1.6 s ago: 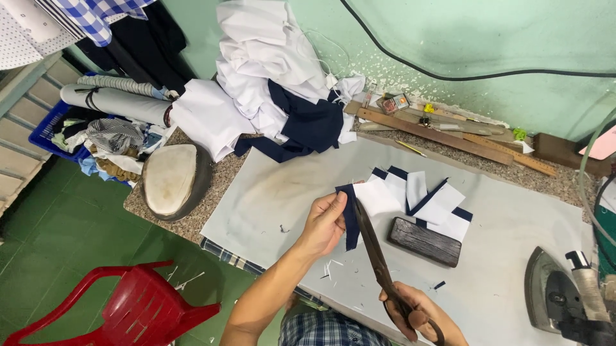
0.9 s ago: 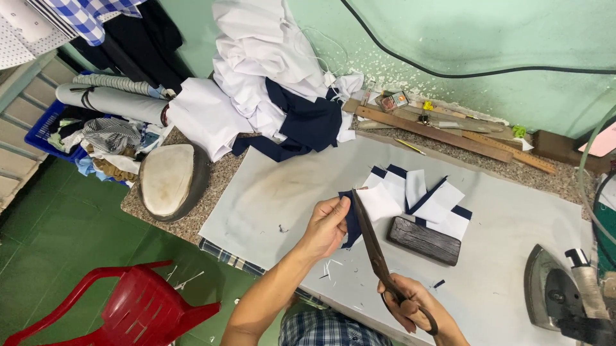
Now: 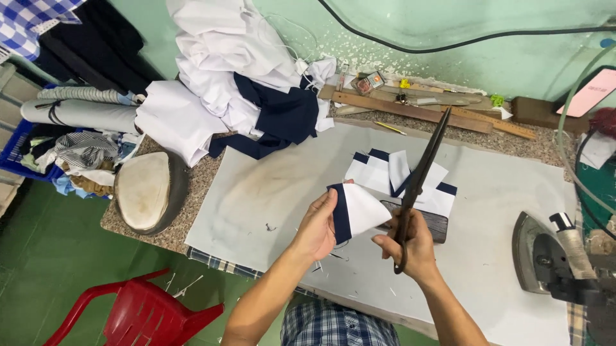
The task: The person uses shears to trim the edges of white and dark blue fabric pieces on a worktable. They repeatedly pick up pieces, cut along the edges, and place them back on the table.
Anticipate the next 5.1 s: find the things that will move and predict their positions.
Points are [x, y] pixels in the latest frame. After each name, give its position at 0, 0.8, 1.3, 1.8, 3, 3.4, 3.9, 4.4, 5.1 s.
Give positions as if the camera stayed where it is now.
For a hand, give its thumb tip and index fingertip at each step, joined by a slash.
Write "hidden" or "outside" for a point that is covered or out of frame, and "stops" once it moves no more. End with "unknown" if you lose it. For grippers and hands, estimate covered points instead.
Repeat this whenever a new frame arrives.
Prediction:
large dark tailor's shears: [413, 187] [409, 183] [418, 185] [364, 272] [375, 268] [379, 266] [374, 272] [377, 268] [376, 261]
white fabric piece with navy band: [354, 210] [360, 227] [359, 229] [334, 194] [337, 198] [333, 194] [332, 188] [338, 196] [337, 195]
left hand: [335, 185]/[352, 188] [353, 211]/[362, 218] [344, 223]/[346, 231] [319, 193]/[320, 208] [323, 197]/[309, 220] [314, 188]/[303, 211] [322, 191]/[328, 182] [327, 196]/[332, 200] [328, 196]/[328, 207]
right hand: [375, 238]/[393, 216] [369, 231]/[391, 213] [383, 223]/[406, 203] [398, 305]/[365, 304] [418, 292]/[372, 298] [401, 295]/[382, 295] [387, 295]/[375, 302] [424, 290]/[376, 300] [399, 288]/[381, 291]

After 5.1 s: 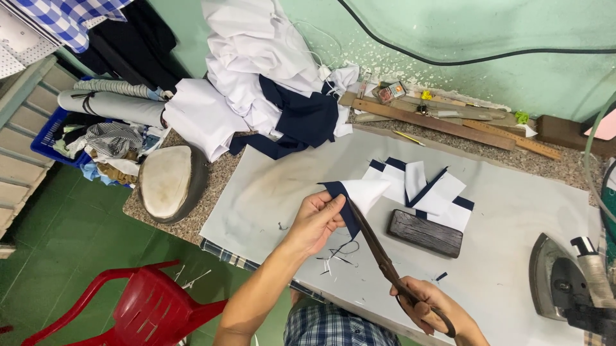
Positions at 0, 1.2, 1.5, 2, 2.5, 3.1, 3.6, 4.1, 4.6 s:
large dark tailor's shears: [386, 267] [401, 265] [398, 266] [353, 261] [340, 257] [336, 257] [329, 247] [348, 243] [450, 251]
white fabric piece with navy band: [352, 198] [350, 190] [329, 222] [313, 226] [313, 222] [313, 221] [312, 222] [311, 223] [330, 214]
left hand: [344, 198]/[342, 209] [335, 187]/[328, 199] [299, 212]/[299, 210] [308, 230]/[304, 212] [293, 221]/[285, 206] [293, 224]/[289, 213] [294, 224]/[289, 213] [281, 218]/[271, 208] [345, 234]/[350, 234]
right hand: [408, 296]/[389, 298] [443, 304]/[393, 293] [420, 297]/[397, 296] [366, 282]/[362, 291] [352, 270]/[349, 285] [349, 261]/[348, 280] [336, 253]/[339, 274] [360, 258]/[363, 277] [455, 284]/[446, 280]

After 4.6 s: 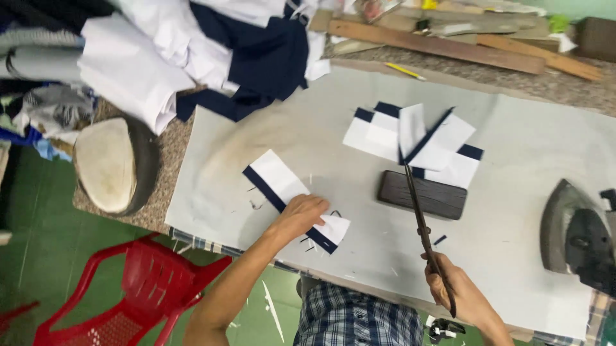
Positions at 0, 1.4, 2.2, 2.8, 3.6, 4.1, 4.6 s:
large dark tailor's shears: [424, 233] [466, 266] [511, 245] [415, 235] [381, 339] [367, 309] [382, 326]
white fabric piece with navy band: [292, 196] [347, 104] [383, 151] stops
white fabric piece with navy band: [431, 140] [431, 140] [407, 230] [363, 211] [326, 235] stops
left hand: [311, 216]/[315, 217] [336, 70]/[334, 77] [418, 219]/[424, 218] [324, 210]/[328, 210] [331, 280]/[331, 248] [344, 279]/[342, 245] [347, 280]/[346, 250]
right hand: [428, 272]/[418, 262] [465, 300]/[450, 290] [453, 273]/[481, 262] [404, 250]/[426, 245] outside [359, 343]/[351, 339] outside

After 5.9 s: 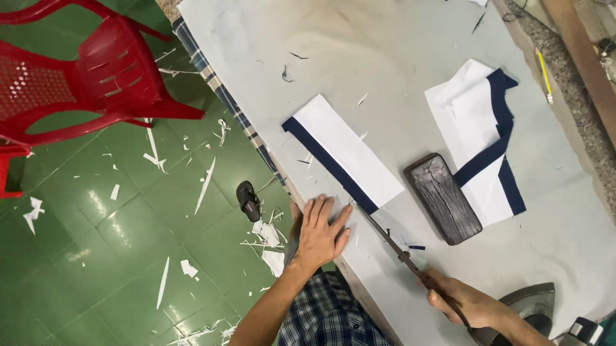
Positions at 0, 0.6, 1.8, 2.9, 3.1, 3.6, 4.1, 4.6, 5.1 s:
large dark tailor's shears: [404, 257] [390, 235] [481, 236] [376, 278] [381, 282] [387, 286] [393, 304] [373, 287] [392, 302]
white fabric piece with navy band: [343, 154] [343, 154] [396, 174] [412, 138] [412, 156] [409, 161] [405, 157] [411, 140] [408, 168]
left hand: [349, 229]/[349, 206] [348, 228]/[348, 208] [403, 154]/[407, 161] [413, 144]/[427, 141] [415, 163]/[430, 157] [411, 170]/[429, 160] [409, 168]/[423, 164] [411, 121]/[419, 133] [415, 159]/[432, 163]
right hand: [428, 291]/[415, 291] [408, 267]/[403, 265] [386, 248]/[428, 245] outside/[345, 286] outside/[348, 289] outside/[353, 290] outside/[353, 307] outside/[351, 297] outside/[353, 312]

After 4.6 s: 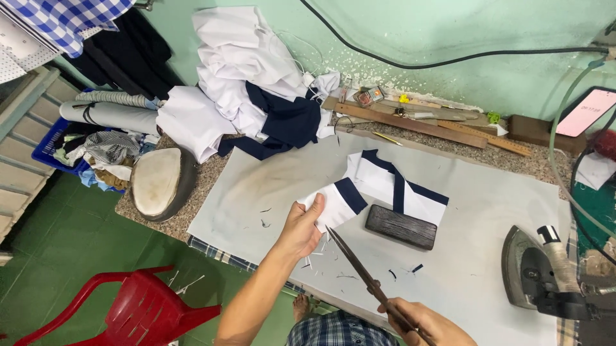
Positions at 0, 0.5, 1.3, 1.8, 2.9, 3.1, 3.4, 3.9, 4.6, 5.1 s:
large dark tailor's shears: [374, 287] [386, 284] [382, 287] [388, 282] stops
white fabric piece with navy band: [335, 204] [342, 216] [341, 211] [347, 221] [341, 217] [340, 218] [343, 222] [339, 220] [336, 217] [340, 221]
left hand: [322, 196]/[331, 198] [333, 208]/[345, 205] [324, 205]/[340, 204] [331, 208]/[349, 209] [316, 210]/[338, 201] [328, 206]/[340, 201] [331, 211]/[343, 207] [323, 208]/[339, 203] [324, 210]/[339, 205] [326, 211]/[340, 208]
right hand: [401, 324]/[377, 311] [434, 314]/[382, 318] [424, 325]/[380, 317] [439, 313]/[385, 314] [434, 316]/[386, 316] [439, 316]/[386, 318] [439, 314]/[385, 314] [422, 316]/[387, 311] [433, 318]/[385, 315] [426, 316]/[384, 313]

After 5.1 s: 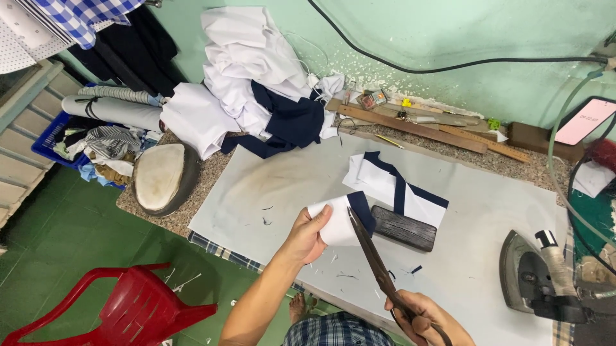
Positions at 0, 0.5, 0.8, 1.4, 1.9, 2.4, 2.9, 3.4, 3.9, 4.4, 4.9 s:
white fabric piece with navy band: [341, 218] [341, 217] [339, 216] [340, 205] [340, 207] [339, 209] [341, 221] [339, 218] [342, 222] [340, 222] [337, 211]
left hand: [328, 208]/[341, 206] [329, 212]/[341, 207] [327, 207]/[340, 202] [334, 205]/[339, 191] [340, 216]/[346, 199] [340, 220]/[347, 199] [329, 216]/[339, 207] [331, 209]/[343, 204] [333, 215]/[347, 209] [328, 206]/[343, 205] [327, 201]/[339, 200]
right hand: [425, 311]/[382, 310] [433, 310]/[382, 310] [425, 310]/[383, 309] [439, 315]/[384, 314] [441, 308]/[387, 312] [428, 311]/[391, 314] [434, 311]/[386, 316] [440, 314]/[383, 315] [435, 310]/[381, 312] [436, 308]/[381, 308] [428, 305]/[383, 308]

